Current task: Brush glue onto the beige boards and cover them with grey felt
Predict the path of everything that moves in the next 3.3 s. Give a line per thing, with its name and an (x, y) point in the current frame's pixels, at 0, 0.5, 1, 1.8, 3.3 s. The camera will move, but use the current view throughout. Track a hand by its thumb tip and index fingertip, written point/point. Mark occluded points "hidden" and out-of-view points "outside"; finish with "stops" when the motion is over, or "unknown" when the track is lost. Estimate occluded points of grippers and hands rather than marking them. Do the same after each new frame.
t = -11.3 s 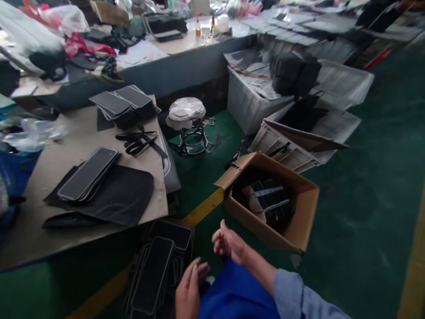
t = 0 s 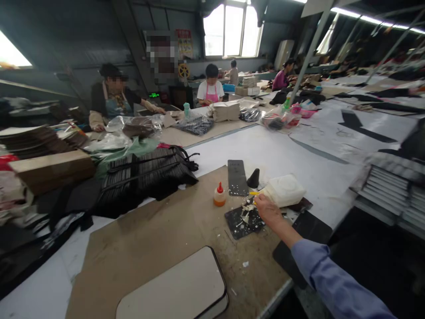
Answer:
beige board with black edging: hidden hidden (176, 300) outside (167, 301)
yellow-handled glue brush: (256, 193) (258, 196) (286, 207) (245, 275) outside
right hand: (258, 203)/(255, 204) (261, 203)/(259, 201) (291, 206)/(291, 210) (242, 293)/(243, 284) outside

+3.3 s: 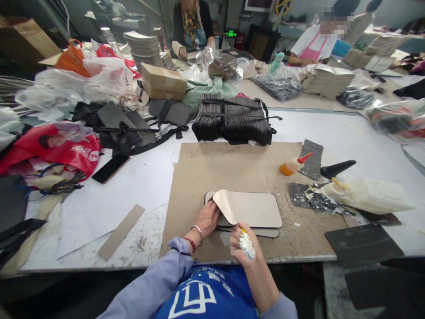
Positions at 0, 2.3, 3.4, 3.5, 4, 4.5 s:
beige board with black edging: (248, 208) (233, 217) (233, 215) (234, 211) stops
yellow-handled glue brush: (246, 241) (253, 231) (270, 224) (272, 223) (281, 221) (271, 216)
left hand: (220, 209)/(223, 207) (205, 201)/(200, 208) (203, 208)/(204, 208) (204, 209)/(205, 211) (207, 214)/(207, 216) (206, 215)/(207, 213)
right hand: (236, 220)/(241, 231) (263, 218)/(256, 225) unknown

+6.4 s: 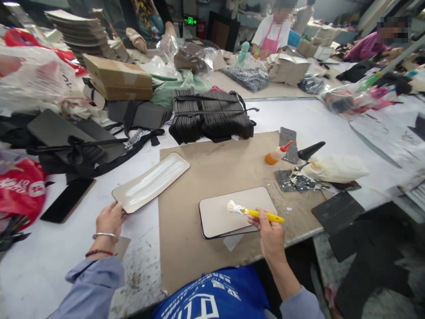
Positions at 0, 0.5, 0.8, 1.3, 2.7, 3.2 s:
beige board with black edging: (237, 211) (237, 211) (237, 211) (241, 214) hidden (252, 212)
yellow-handled glue brush: (255, 214) (246, 204) (280, 197) (250, 233) (255, 216) (291, 209)
left hand: (123, 204)/(121, 201) (214, 238)/(216, 223) (213, 237)/(215, 223) (206, 224)/(203, 221) unknown
right hand: (260, 210)/(258, 210) (248, 200)/(248, 201) (285, 193)/(282, 194) (247, 234)/(244, 229) (260, 216)/(256, 218) (294, 208)/(290, 208)

